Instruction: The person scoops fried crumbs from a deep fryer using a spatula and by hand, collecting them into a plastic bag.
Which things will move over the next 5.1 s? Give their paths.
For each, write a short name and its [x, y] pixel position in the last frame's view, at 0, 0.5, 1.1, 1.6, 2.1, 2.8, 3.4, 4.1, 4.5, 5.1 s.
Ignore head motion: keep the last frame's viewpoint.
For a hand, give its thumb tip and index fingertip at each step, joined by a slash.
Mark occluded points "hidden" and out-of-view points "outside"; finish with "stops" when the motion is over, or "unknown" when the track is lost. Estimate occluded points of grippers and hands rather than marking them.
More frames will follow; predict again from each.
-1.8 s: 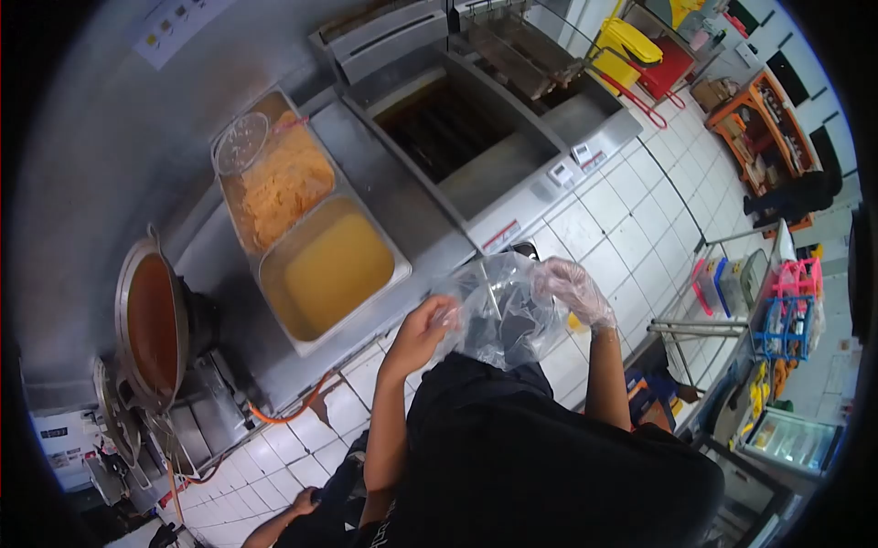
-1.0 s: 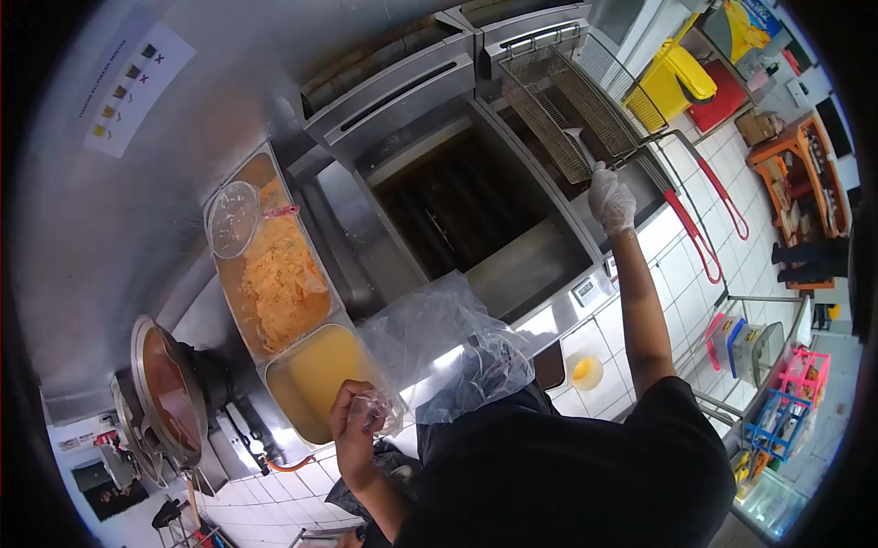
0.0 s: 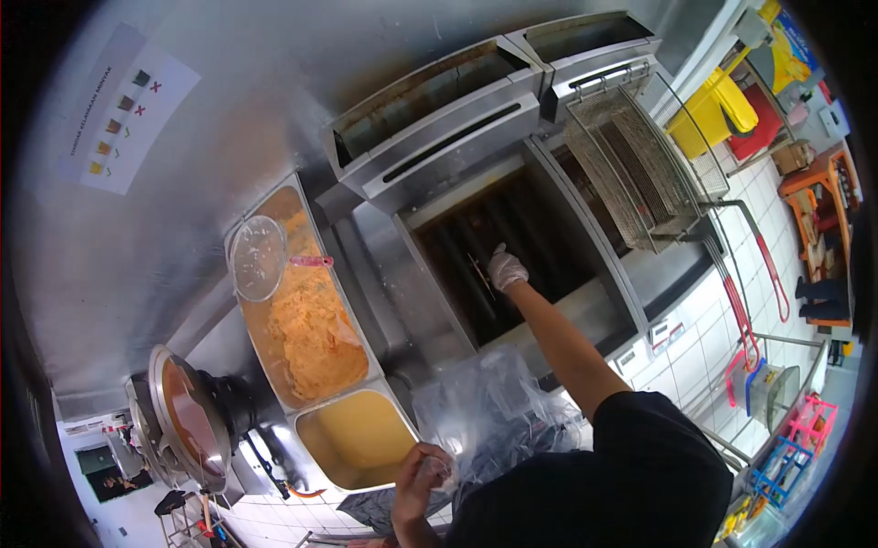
clear plastic bag: [491, 415] [489, 401] [490, 402] [488, 410] [483, 411] [471, 406] [463, 417] [465, 425] [472, 418] [452, 424]
slotted metal spatula: hidden hidden hidden hidden hidden hidden hidden [517, 285] [522, 279] [545, 281]
left hand: [435, 461]/[442, 456] [440, 449]/[444, 444] [446, 444]/[450, 439] [449, 453]/[452, 447] [451, 461]/[453, 455] [441, 459]/[442, 450] [435, 467]/[436, 459] [423, 472]/[412, 459] [439, 476]/[428, 467] [405, 462]/[411, 430]
right hand: [495, 260]/[503, 249] [505, 266]/[507, 267] [500, 255]/[500, 256] [519, 276]/[515, 275] [512, 263]/[514, 264] [498, 263]/[502, 263] [502, 264]/[504, 261] [527, 271]/[527, 270] [536, 258]/[539, 257] [565, 253]/[570, 254]

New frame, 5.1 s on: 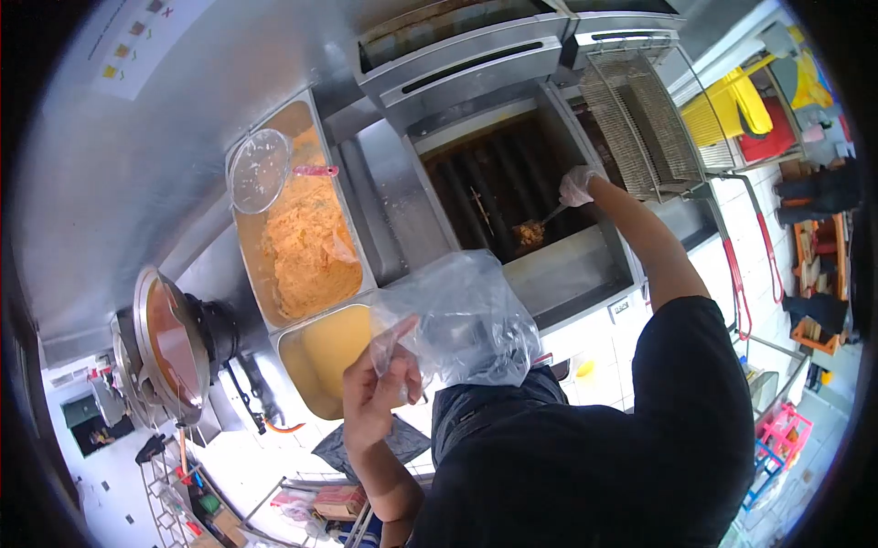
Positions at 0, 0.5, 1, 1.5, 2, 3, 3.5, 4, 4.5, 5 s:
clear plastic bag: [456, 321] [474, 298] [477, 325] [481, 363] [534, 434] [557, 426] [527, 429] [538, 436] [544, 416] [566, 407]
left hand: [401, 360]/[410, 327] [408, 355]/[416, 332] [426, 372]/[433, 355] [453, 399]/[438, 383] [464, 379]/[465, 378] [483, 372]/[488, 366] [481, 378]/[495, 377] [492, 396]/[499, 385] [500, 403]/[486, 396] [470, 363]/[454, 368]
right hand: [569, 198]/[573, 199] [566, 223]/[563, 222] [543, 233]/[549, 228] [517, 357]/[543, 333] [599, 475]/[596, 456] [598, 473]/[588, 467] [584, 439]/[581, 426] [565, 473]/[592, 439] [532, 449]/[570, 442] [614, 442]/[627, 431]

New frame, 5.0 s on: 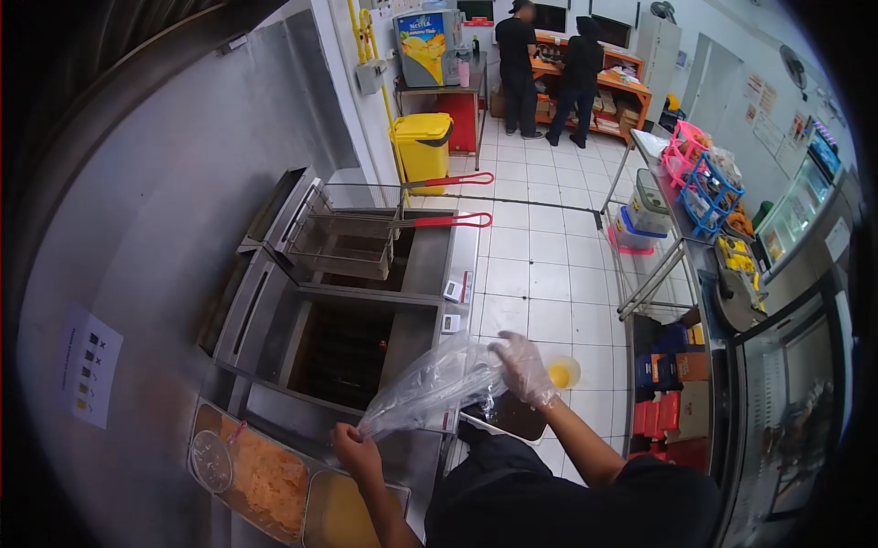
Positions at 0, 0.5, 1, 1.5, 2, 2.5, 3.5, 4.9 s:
clear plastic bag: [434, 388] [423, 406] [390, 410] [391, 412] [394, 408] [367, 444] [304, 473] [318, 481]
left hand: [364, 430]/[353, 437] [361, 431]/[352, 429] [444, 442]/[429, 432] [430, 431]/[417, 429] [416, 426]/[402, 419] [376, 395]/[360, 395] [326, 541]/outside outside
right hand: [507, 361]/[495, 347] [476, 391]/[473, 381] [433, 422]/[440, 411] [436, 430]/[430, 409] [435, 427]/[440, 425] [352, 459]/[352, 456] [273, 492]/[268, 486] [277, 371]/[276, 368]

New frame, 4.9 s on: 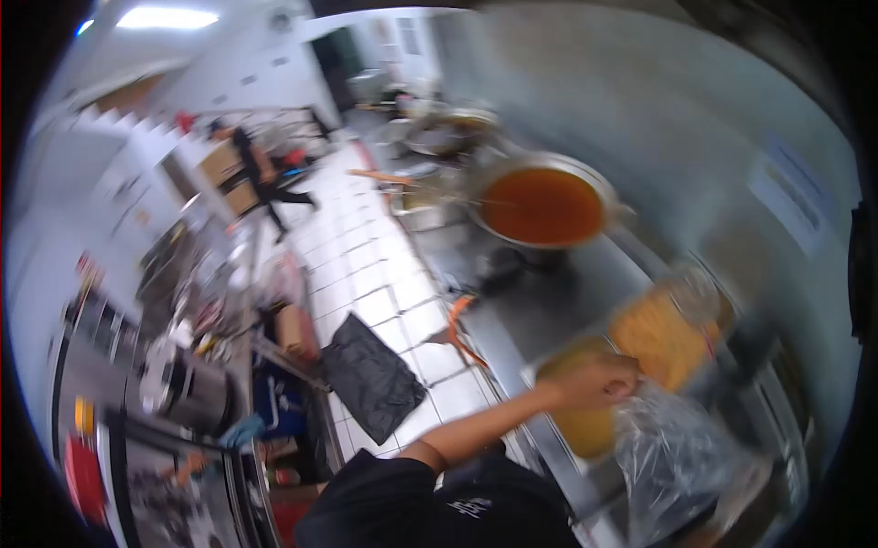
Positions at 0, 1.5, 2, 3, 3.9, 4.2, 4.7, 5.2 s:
clear plastic bag: [679, 463] [667, 441] [643, 460] [663, 491] [628, 504] [644, 496] [654, 468] [665, 471]
left hand: [632, 401]/[619, 386] [632, 410]/[647, 382] [662, 403]/[637, 387] [597, 499]/[607, 490] [641, 489]/[663, 468] [651, 459]/[662, 454] [655, 458]/[672, 450] [651, 457]/[667, 440]
right hand: [748, 469]/[748, 463] [643, 490]/[668, 482] [626, 528]/[640, 501] [674, 519]/[683, 508] [656, 511]/[677, 501] [677, 519]/[684, 508] [636, 496]/[638, 490] [685, 504]/[685, 506]

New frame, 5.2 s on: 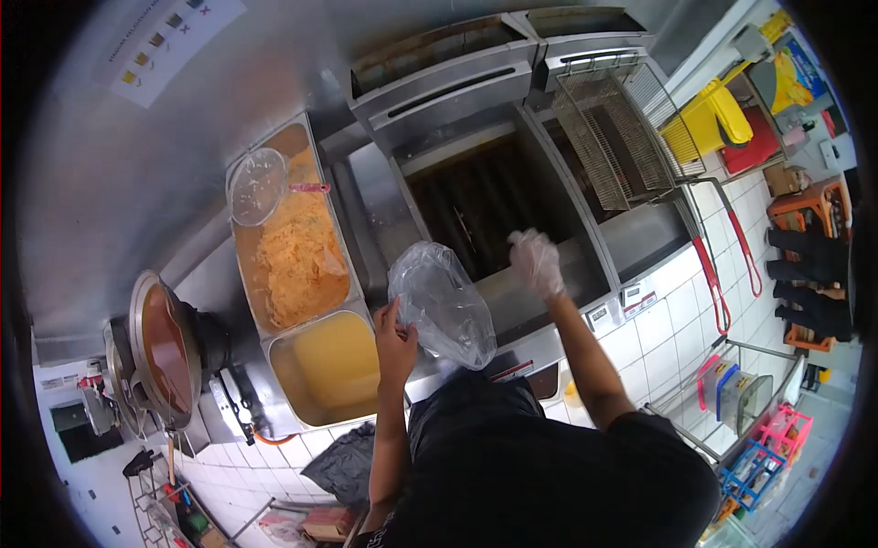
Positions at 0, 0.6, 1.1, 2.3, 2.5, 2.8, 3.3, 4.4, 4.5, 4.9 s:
slotted metal spatula: hidden hidden [511, 245] [521, 254] [522, 255] [524, 246] [463, 306] hidden hidden hidden
right hand: [517, 247]/[520, 246] [511, 248]/[513, 247] [523, 232]/[528, 233] [551, 255]/[565, 258] [556, 257]/[571, 264] [571, 253]/[581, 255] [517, 318]/[508, 306] [507, 214]/[508, 218] [491, 212]/[493, 212] [478, 205]/[479, 207]

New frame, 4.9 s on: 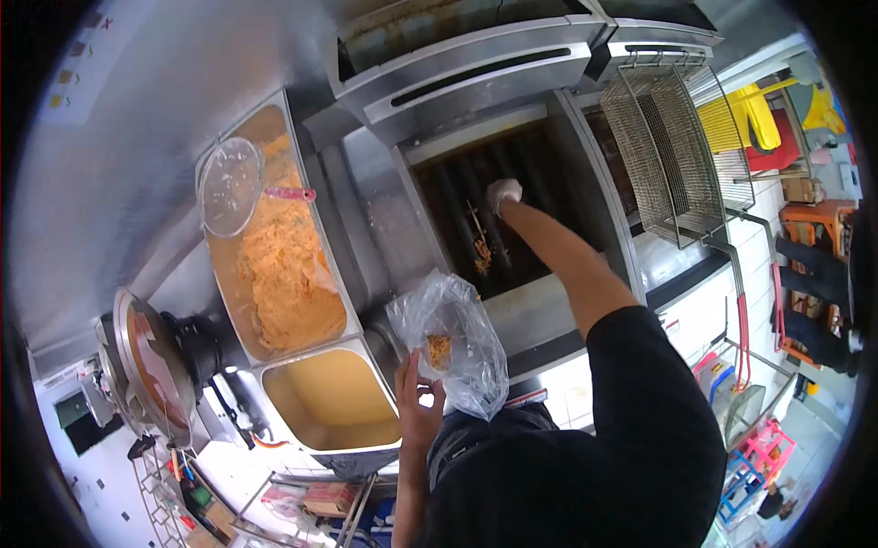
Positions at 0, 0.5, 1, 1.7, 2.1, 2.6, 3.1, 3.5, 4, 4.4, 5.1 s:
clear plastic bag: [450, 341] [451, 349] [450, 352] [455, 363] [452, 365] [452, 369] [450, 364] [451, 365] [452, 366] [451, 356] [449, 348]
slotted metal spatula: hidden hidden [534, 253] [544, 256] [521, 267] [521, 342] [492, 383] [521, 364] [511, 357] [531, 216] hidden
left hand: [437, 384]/[418, 351] [438, 388]/[417, 357] [438, 386]/[416, 355] [430, 392]/[409, 360] [426, 390]/[401, 358] [426, 384]/[402, 353] [423, 383]/[396, 350] [423, 385]/[396, 354] [424, 386]/[396, 354] [426, 387]/[398, 354] [435, 385]/[410, 352]
right hand: [496, 198]/[497, 200] [519, 234]/[518, 234] [570, 248]/[566, 244] [590, 264]/[588, 255] [559, 279]/[572, 293] [578, 359]/[586, 354] [547, 393]/[542, 387] [572, 386]/[575, 379] [565, 398]/[559, 391] [561, 248]/[563, 246] [508, 222]/[504, 223]

